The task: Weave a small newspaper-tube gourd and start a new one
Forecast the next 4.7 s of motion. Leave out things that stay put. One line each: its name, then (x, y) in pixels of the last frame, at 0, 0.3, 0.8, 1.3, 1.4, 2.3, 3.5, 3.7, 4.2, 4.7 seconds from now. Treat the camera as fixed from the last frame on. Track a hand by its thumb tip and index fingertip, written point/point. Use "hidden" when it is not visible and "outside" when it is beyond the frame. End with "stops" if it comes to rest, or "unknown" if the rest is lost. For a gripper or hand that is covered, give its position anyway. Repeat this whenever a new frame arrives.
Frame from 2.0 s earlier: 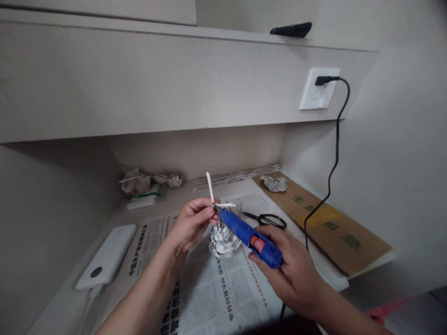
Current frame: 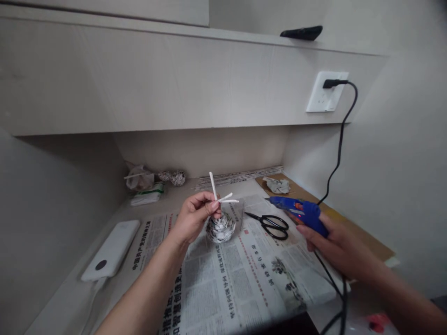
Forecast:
blue hot glue gun: (302, 211) (343, 199) (312, 226) (316, 221) (325, 217) (320, 215) stops
woven newspaper gourd with braided stem: (221, 226) (220, 225) (218, 229) (225, 225) (225, 223) (216, 230) (223, 229) (221, 230) (221, 231) (226, 217)
left hand: (221, 204)/(218, 203) (221, 203)/(219, 203) (222, 202)/(217, 195) (218, 199)/(216, 202) (218, 199)/(216, 202) (222, 201)/(213, 191) (228, 209)/(226, 207) (230, 211)/(228, 209) (231, 211)/(229, 209) (234, 216)/(227, 197)
right hand: (300, 227)/(297, 223) (343, 208)/(342, 201) (313, 239)/(306, 219) (325, 229)/(313, 217) (338, 225)/(325, 214) (326, 220)/(330, 207) (219, 185)/(224, 190) (218, 186)/(225, 192) (222, 188)/(229, 197) (227, 192)/(226, 194)

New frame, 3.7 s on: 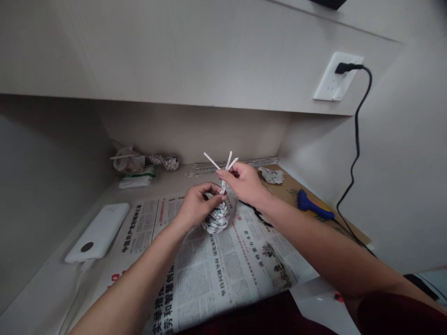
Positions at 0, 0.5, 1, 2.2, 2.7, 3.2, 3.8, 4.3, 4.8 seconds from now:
woven newspaper gourd with braided stem: (217, 215) (216, 216) (222, 203) (225, 200) (224, 199) (225, 196) (220, 193) stops
left hand: (227, 197)/(224, 195) (227, 197)/(225, 195) (230, 203)/(224, 184) (228, 197)/(223, 186) (214, 187)/(229, 194) (229, 199)/(221, 187) (221, 193)/(219, 185) (227, 200)/(217, 186) (226, 199)/(222, 188)
right hand: (215, 170)/(222, 178) (220, 173)/(227, 183) (224, 177)/(222, 180) (226, 186)/(226, 184) (226, 187)/(223, 186) (223, 190)/(227, 187) (223, 194)/(220, 188) (229, 184)/(222, 190) (223, 192)/(223, 189)

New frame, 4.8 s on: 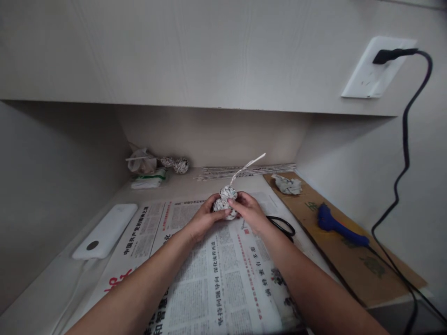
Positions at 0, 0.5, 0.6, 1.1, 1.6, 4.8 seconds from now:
woven newspaper gourd with braided stem: (226, 203) (229, 214) (230, 214) (231, 215) (224, 207) (195, 198)
left hand: (231, 209)/(229, 196) (237, 215)/(234, 206) (239, 217)/(235, 208) (239, 218)/(236, 207) (234, 213)/(225, 195) (178, 157)/(173, 154)
right hand: (228, 201)/(230, 197) (234, 197)/(232, 197) (235, 196)/(234, 197) (239, 193)/(235, 194) (237, 197)/(235, 188) (223, 211)/(220, 214)

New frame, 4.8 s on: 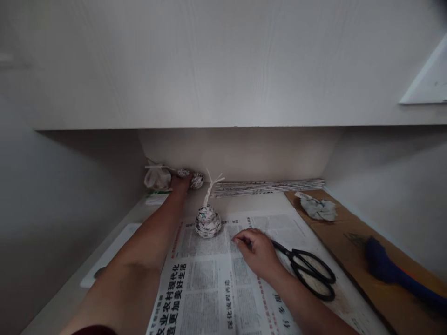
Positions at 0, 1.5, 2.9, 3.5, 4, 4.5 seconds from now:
woven newspaper gourd with braided stem: (207, 221) hidden (201, 186) (205, 182) stops

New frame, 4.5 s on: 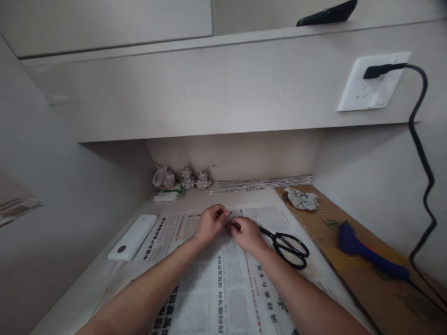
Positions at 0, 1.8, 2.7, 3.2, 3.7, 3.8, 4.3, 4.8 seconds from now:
black scissors: (284, 246) (284, 246) (284, 246) (284, 246) (284, 246) (284, 246) (280, 242) (291, 239)
short paper tube offcuts: hidden hidden (252, 230) (244, 219) (276, 211) stops
right hand: (231, 225)/(228, 228) (230, 226)/(227, 228) (249, 221)/(256, 224) (248, 224)/(249, 225) (285, 216)/(289, 219) (279, 225)/(286, 227) (296, 251)/(296, 249) (275, 213)/(278, 213)

